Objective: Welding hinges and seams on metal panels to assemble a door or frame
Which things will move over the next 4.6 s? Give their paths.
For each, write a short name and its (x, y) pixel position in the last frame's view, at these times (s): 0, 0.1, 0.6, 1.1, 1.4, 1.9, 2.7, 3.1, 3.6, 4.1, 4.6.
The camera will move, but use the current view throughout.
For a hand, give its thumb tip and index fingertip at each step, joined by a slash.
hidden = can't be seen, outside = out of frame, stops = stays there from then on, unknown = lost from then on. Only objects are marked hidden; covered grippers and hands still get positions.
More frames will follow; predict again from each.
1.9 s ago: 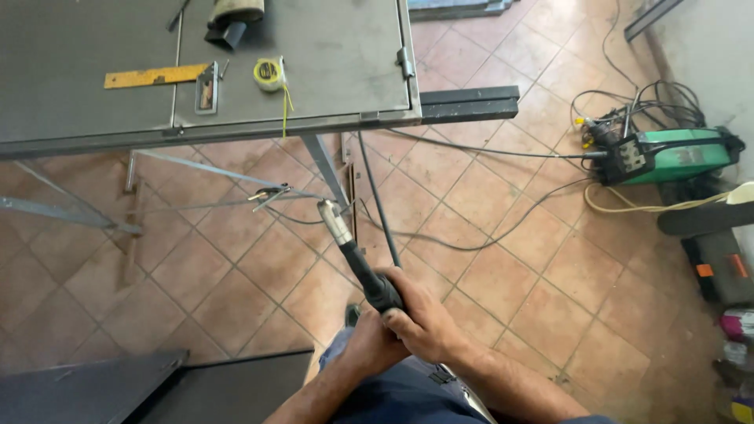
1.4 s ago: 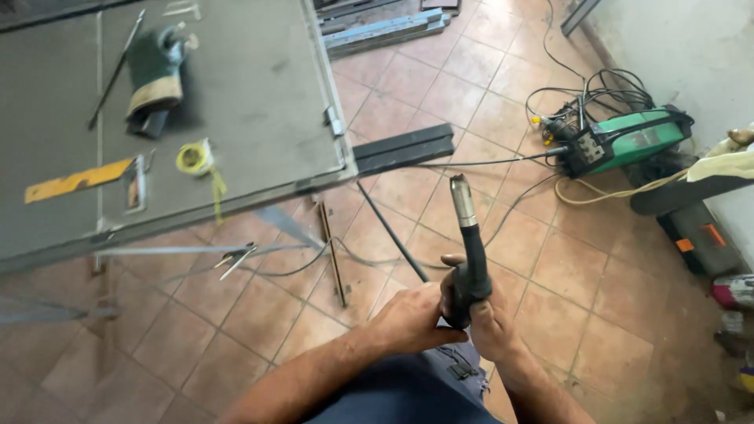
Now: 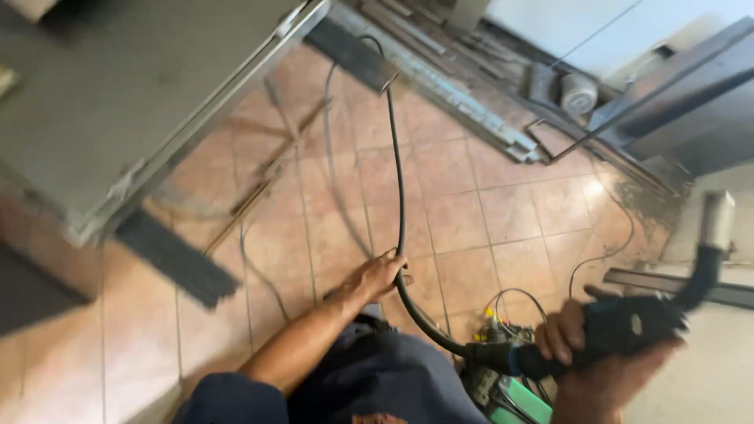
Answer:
black MIG welding torch: (630, 326) (610, 331) outside outside outside outside outside outside outside outside outside
left hand: (414, 280)/(405, 269) (412, 305)/(396, 297) (290, 406)/(293, 376) outside outside outside outside outside outside outside outside
right hand: (680, 352)/(588, 291) (649, 355)/(561, 298) outside outside outside outside outside outside outside outside outside

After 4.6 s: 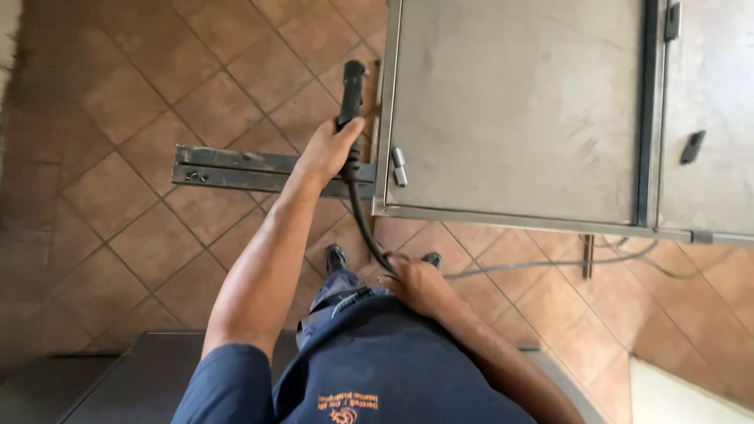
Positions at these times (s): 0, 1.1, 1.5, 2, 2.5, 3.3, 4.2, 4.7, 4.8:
small steel barrel hinge: (693, 146) (693, 146) (750, 140) (729, 163) (691, 171) (677, 172) (654, 175) (639, 181) (636, 181)
left hand: (366, 117)/(345, 116) (670, 194)/(667, 164) (684, 196)/(663, 175) (661, 209)/(651, 189) (652, 209)/(647, 196) (662, 192)/(665, 186) stops
right hand: (380, 280)/(385, 261) (716, 219)/(725, 213) (689, 178)/(725, 121) (688, 191)/(702, 144) (665, 200)/(681, 159) (674, 180)/(678, 161) (690, 164)/(691, 148) (668, 171)/(673, 156) (665, 172)/(672, 157)

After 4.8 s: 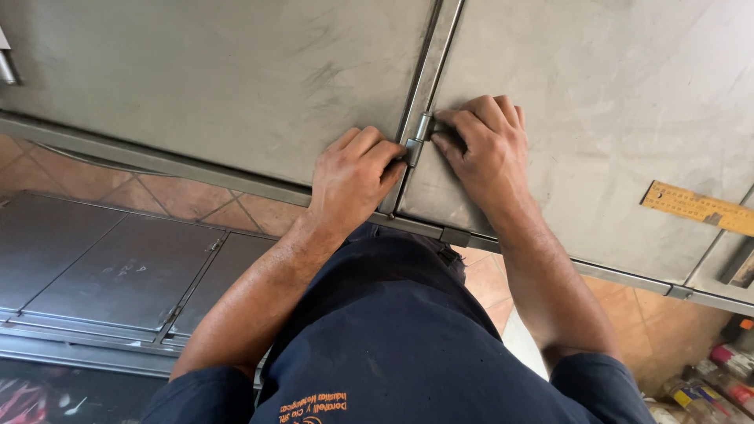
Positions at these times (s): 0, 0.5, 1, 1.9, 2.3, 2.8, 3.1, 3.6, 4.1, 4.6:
black MIG welding torch: hidden hidden hidden (21, 80) (148, 92) outside (356, 344) (485, 348) (493, 307) (495, 303)
small steel barrel hinge: (418, 139) (418, 137) (545, 202) (545, 202) (545, 202) (545, 202) (545, 202) (545, 202) (545, 202) (540, 197)
left hand: (401, 161)/(398, 155) (399, 163)/(398, 154) (328, 172)/(331, 164) (130, 170)/(126, 157) (174, 106)/(157, 86) (162, 246)/(160, 232) (322, 345)/(329, 313) (430, 348)/(443, 325) (533, 186)/(536, 181) (545, 180)/(550, 167)
right hand: (434, 135)/(442, 117) (438, 133)/(448, 124) (458, 147)/(472, 134) (230, 268)/(231, 258) (211, 293)/(220, 278) (153, 333)/(210, 268) (340, 356)/(379, 320) (467, 342)/(473, 317) (468, 311)/(474, 294) (474, 308)/(474, 294)

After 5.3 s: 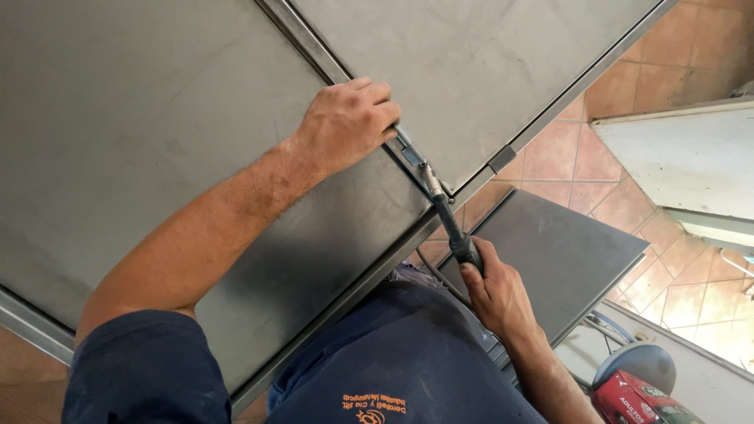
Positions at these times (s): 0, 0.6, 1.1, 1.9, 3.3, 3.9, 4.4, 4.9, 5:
black MIG welding torch: (463, 249) (460, 253) (454, 251) (462, 250) hidden (538, 232) (536, 167) (508, 156) (505, 152)
small steel barrel hinge: (406, 146) (407, 146) (407, 144) hidden hidden (425, 140) (425, 140) (409, 143) (407, 142)
left hand: (390, 135)/(383, 123) (393, 132)/(381, 120) (399, 133)/(385, 111) (464, 151)/(445, 133) (508, 284)/(540, 247) (426, 154)/(424, 151) (379, 148)/(376, 142) (398, 147)/(385, 134) (397, 144)/(385, 134)
right hand: (464, 266)/(465, 242) (462, 266)/(462, 249) (459, 264)/(459, 245) (468, 262)/(468, 257) (476, 259)/(486, 273) (549, 242)/(523, 245) (546, 165)/(523, 188) (521, 155)/(507, 184) (520, 153)/(506, 183)

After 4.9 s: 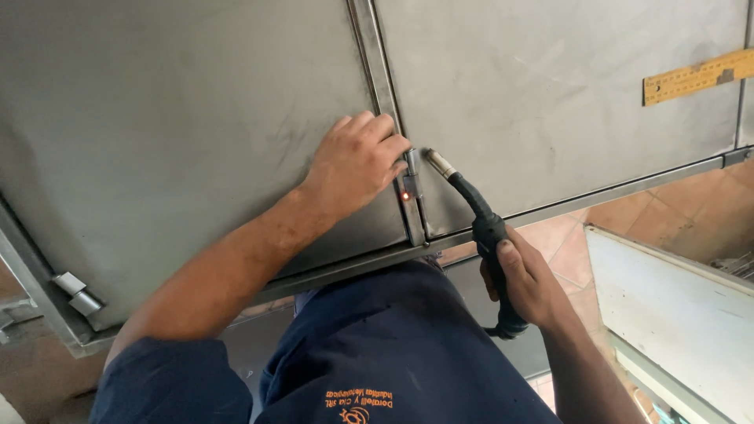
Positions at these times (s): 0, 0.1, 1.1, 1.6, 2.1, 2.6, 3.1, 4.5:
black MIG welding torch: (490, 236) (489, 231) (487, 227) (499, 216) (502, 212) (511, 206) (499, 219) (491, 241)
left hand: (399, 169)/(393, 152) (400, 167)/(393, 152) (404, 162)/(395, 148) (402, 163)/(394, 146) (402, 160)/(395, 147) (491, 200)/(492, 172) (494, 204)/(494, 182) (403, 146)/(403, 136)
right hand: (504, 237)/(479, 255) (504, 235)/(479, 254) (504, 229)/(476, 248) (517, 216)/(491, 237) (518, 208)/(497, 233) (522, 202)/(519, 230) (509, 215)/(503, 245) (504, 250)/(477, 259)

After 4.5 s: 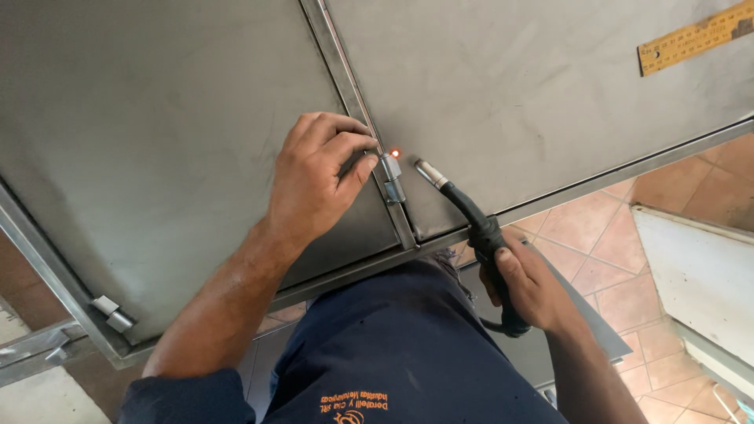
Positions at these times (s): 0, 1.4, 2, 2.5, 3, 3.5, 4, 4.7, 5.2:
black MIG welding torch: (487, 239) (472, 357) outside outside outside outside outside outside outside
left hand: (375, 155)/(374, 145) (435, 378)/(444, 355) outside outside outside (478, 335)/(479, 332) (654, 306)/(656, 306) outside outside
right hand: (500, 248)/(475, 259) (485, 382)/(454, 345) outside/(436, 422) outside outside outside outside outside outside

